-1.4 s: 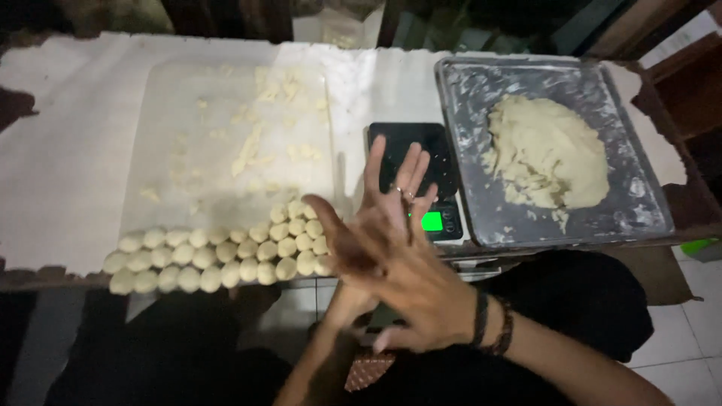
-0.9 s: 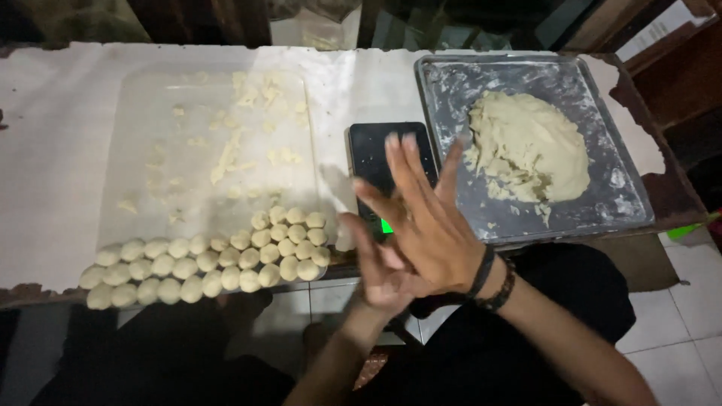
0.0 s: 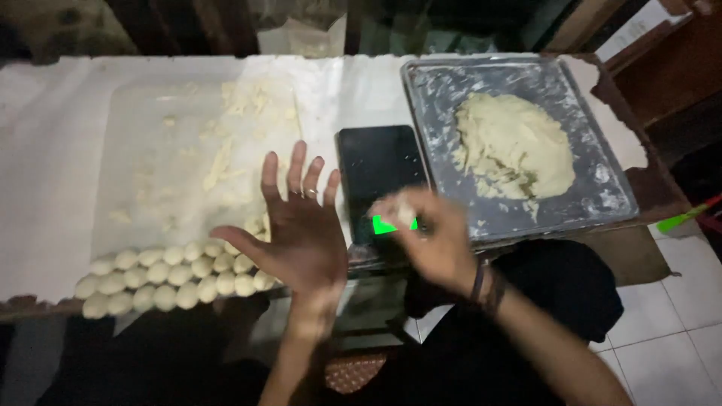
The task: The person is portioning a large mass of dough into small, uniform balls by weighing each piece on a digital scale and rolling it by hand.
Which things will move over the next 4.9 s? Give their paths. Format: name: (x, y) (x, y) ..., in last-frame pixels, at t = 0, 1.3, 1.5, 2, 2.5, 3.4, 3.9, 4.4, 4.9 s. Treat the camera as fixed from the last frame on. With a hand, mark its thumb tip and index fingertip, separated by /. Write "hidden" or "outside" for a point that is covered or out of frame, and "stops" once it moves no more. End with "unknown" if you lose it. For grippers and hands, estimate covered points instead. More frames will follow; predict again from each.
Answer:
small dough ball: (404, 214) (380, 171) (380, 176) (288, 199) (220, 239) (234, 230) stops
small dough ball: hidden hidden hidden hidden hidden hidden (540, 177) (484, 170) (412, 160)
left hand: (219, 233)/(280, 157) (159, 266)/(224, 204) (62, 338)/(134, 242) outside outside (523, 286)/(508, 245) (532, 298)/(506, 234) (484, 221)/(477, 207) (412, 165)/(415, 155)
right hand: (382, 219)/(380, 209) (391, 154)/(391, 134) (374, 168)/(373, 144) (294, 208)/(275, 195) (222, 246)/(235, 247) (530, 200)/(550, 173) (543, 180)/(547, 184) (512, 182)/(510, 124) (436, 176)/(444, 136)

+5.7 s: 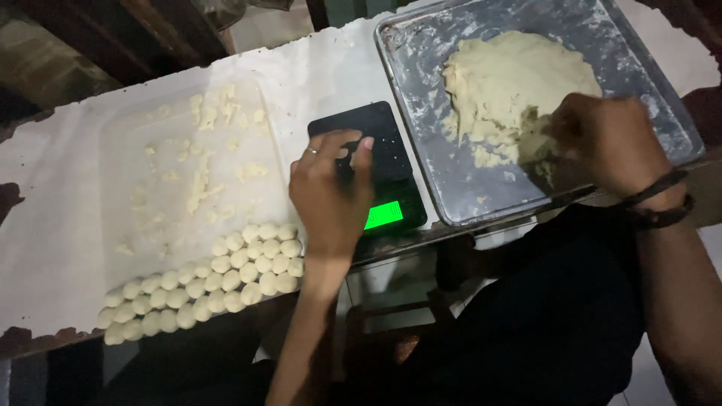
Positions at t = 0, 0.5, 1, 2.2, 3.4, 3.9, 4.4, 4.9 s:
left hand: (364, 142)/(361, 138) (411, 163)/(384, 121) (357, 148)/(347, 132) (338, 145)/(349, 129) (369, 123)/(367, 126) (361, 137)/(357, 132) (363, 151)/(364, 149) (359, 133)/(351, 131)
right hand: (560, 137)/(555, 128) (440, 122)/(417, 88) (442, 136)/(448, 103) (565, 121)/(565, 117) (372, 141)/(350, 113) (387, 131)/(383, 74) (503, 130)/(528, 102) (539, 132)/(553, 125)

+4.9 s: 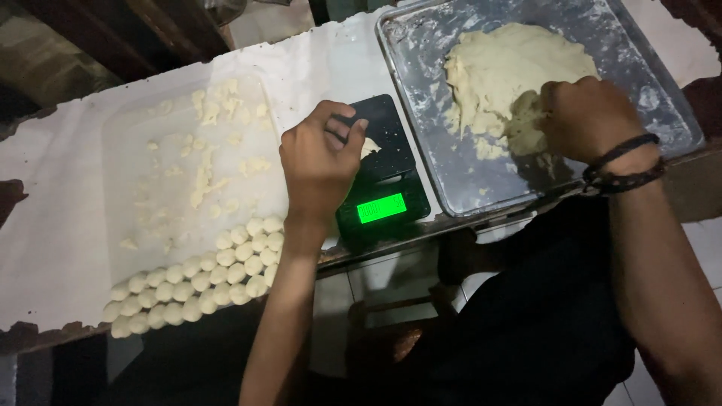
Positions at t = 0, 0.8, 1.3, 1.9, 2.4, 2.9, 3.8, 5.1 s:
left hand: (362, 121)/(354, 120) (385, 121)/(379, 117) (371, 123)/(375, 122) (356, 130)/(362, 124) (354, 122)/(351, 119) (360, 124)/(356, 121) (414, 141)/(406, 122) (360, 117)/(359, 124)
right hand: (541, 121)/(555, 113) (508, 103)/(509, 57) (424, 151)/(435, 135) (426, 184)/(440, 181) (512, 127)/(546, 96) (569, 117)/(568, 113) (442, 134)/(424, 122) (571, 119)/(566, 108)

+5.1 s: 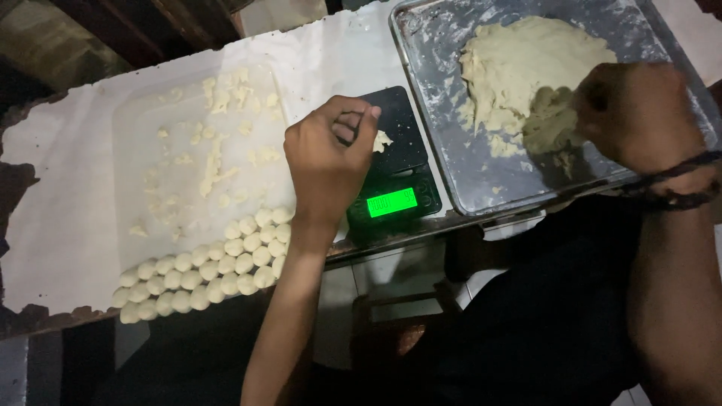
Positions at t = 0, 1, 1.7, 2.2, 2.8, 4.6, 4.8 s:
left hand: (375, 110)/(373, 118) (423, 156)/(432, 149) (375, 135)/(375, 131) (355, 117)/(346, 111) (240, 193)/(244, 191) (272, 222)/(335, 155) (244, 280)/(297, 174)
right hand: (590, 118)/(585, 106) (428, 170)/(435, 129) (487, 112)/(496, 97) (493, 101)/(500, 97) (403, 141)/(362, 120) (299, 298)/(266, 234) (280, 345)/(251, 279)

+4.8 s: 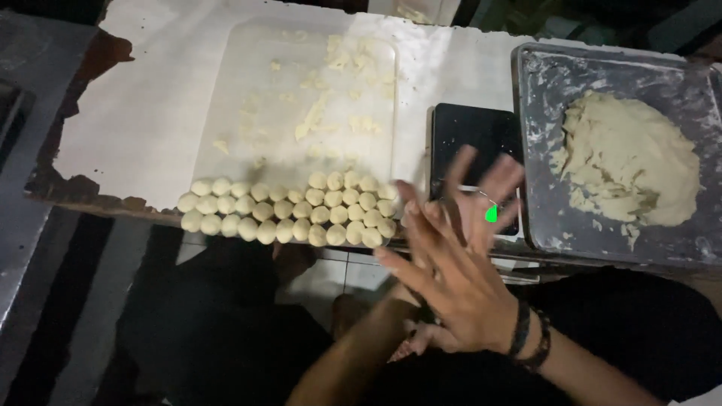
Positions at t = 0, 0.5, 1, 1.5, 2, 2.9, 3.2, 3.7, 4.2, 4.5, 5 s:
small dough ball: (489, 150) (489, 150) (489, 150) (491, 150) (479, 153) hidden hidden (293, 159) (306, 167) (315, 171) (328, 178)
left hand: (371, 227)/(457, 150) (308, 175)/(382, 123) (360, 173)/(420, 158) (362, 173)/(419, 171) (363, 170)/(410, 174) (517, 192)/(515, 186) (483, 164)/(472, 134) (297, 164)/(299, 154) (293, 179)/(319, 149) (341, 173)/(346, 130) (575, 328)/(579, 283)
right hand: (420, 296)/(395, 227) (536, 137)/(537, 120) unknown

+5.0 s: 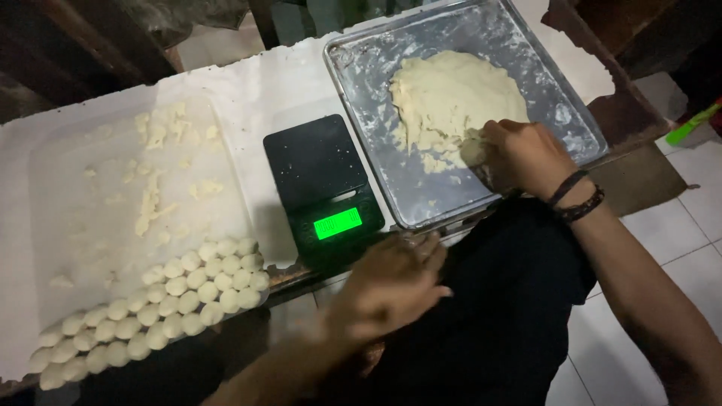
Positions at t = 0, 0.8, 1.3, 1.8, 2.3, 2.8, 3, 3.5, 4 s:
small torn dough piece: hidden (500, 136) (364, 172) (333, 155) (348, 167) (322, 170) stops
left hand: (447, 293)/(441, 247) (478, 278)/(456, 221) (361, 175)/(361, 165) (329, 159)/(327, 144) (353, 177)/(352, 160) (312, 153)/(316, 138) (313, 145)/(312, 142) (314, 157)/(313, 154) (358, 163)/(336, 130)
right hand: (498, 159)/(495, 148) (500, 145)/(494, 136) (370, 176)/(348, 135) (384, 168)/(357, 124) (371, 162)/(373, 132) (464, 146)/(486, 121) (496, 151)/(491, 121) (500, 108)/(508, 113) (429, 81)/(406, 58)

